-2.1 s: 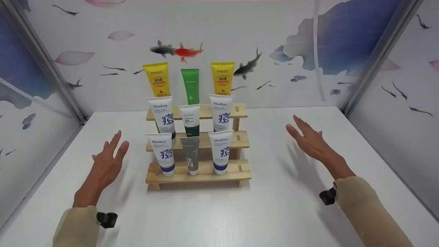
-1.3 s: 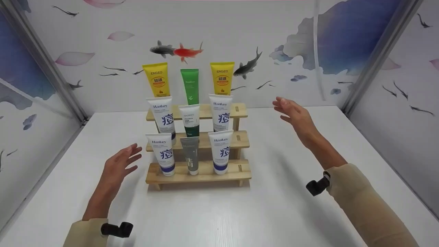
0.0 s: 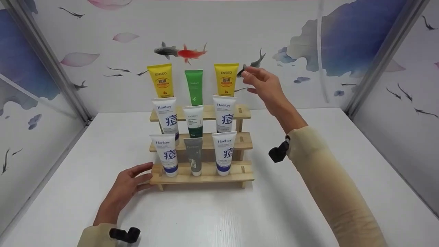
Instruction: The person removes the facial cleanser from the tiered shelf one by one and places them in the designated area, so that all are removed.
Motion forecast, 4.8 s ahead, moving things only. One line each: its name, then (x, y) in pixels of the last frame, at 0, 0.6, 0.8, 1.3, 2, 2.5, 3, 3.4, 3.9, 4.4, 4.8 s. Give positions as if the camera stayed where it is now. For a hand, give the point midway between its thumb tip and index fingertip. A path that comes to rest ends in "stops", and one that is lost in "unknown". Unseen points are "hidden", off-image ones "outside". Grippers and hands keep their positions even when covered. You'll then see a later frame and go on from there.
yellow cleanser tube: (226, 86) (226, 85) (227, 86) (227, 85) (251, 82) (266, 94) (269, 109) (266, 122) (264, 135) (262, 139) (261, 140)
right hand: (247, 73) (237, 72) (237, 73) (236, 73) (260, 66) (275, 76) (278, 93) (276, 107) (273, 121) (271, 125) (268, 129)

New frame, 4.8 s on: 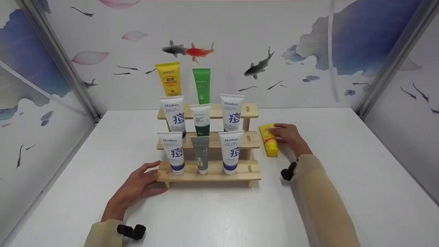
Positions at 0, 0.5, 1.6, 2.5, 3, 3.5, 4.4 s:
yellow cleanser tube: (269, 139) (270, 140) (275, 146) stops
green cleanser tube: (202, 88) (202, 88) (202, 88) (202, 88) (202, 88) (203, 88) (218, 79)
right hand: (275, 129) (277, 131) (278, 92) (238, 71) (218, 72) (211, 74) (226, 66)

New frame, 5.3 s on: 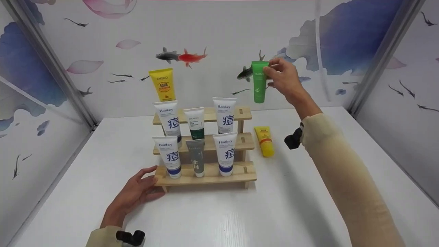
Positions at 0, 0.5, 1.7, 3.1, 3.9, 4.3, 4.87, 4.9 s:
green cleanser tube: (260, 83) (276, 98) (278, 135) (276, 141) stops
right hand: (268, 69) (283, 82) (283, 120) (284, 132) (280, 121) (273, 106) (257, 80) (255, 79)

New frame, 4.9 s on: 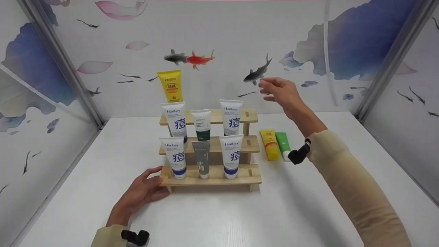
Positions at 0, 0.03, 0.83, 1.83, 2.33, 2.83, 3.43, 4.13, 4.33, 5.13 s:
yellow cleanser tube: (172, 91) (172, 91) (172, 91) (173, 91) (172, 91) (181, 79) (208, 65) (256, 71) (267, 76) (300, 98)
right hand: (264, 83) (262, 82) (219, 65) (182, 78) (178, 82) (187, 65) (217, 51) (264, 56) (274, 62) (308, 83)

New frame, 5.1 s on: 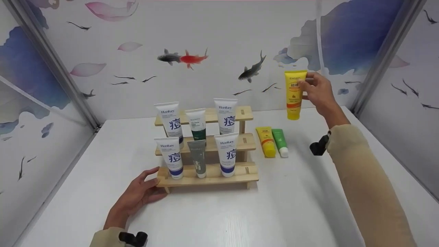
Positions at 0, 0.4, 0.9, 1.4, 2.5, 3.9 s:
yellow cleanser tube: (294, 95) (302, 110) (298, 127) (295, 137) (295, 141) (294, 142)
right hand: (302, 79) (310, 94) (306, 113) (303, 123) (302, 133) (282, 116)

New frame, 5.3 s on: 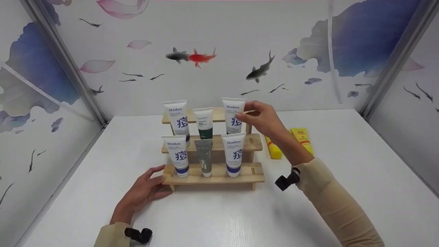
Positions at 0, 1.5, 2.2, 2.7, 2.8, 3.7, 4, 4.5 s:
white and blue Hankey cleanser tube: (234, 119) (275, 115) (316, 121) (322, 125) (322, 126) hidden hidden (319, 144)
right hand: (241, 113) (281, 105) (321, 109) (327, 113) (327, 114) unknown

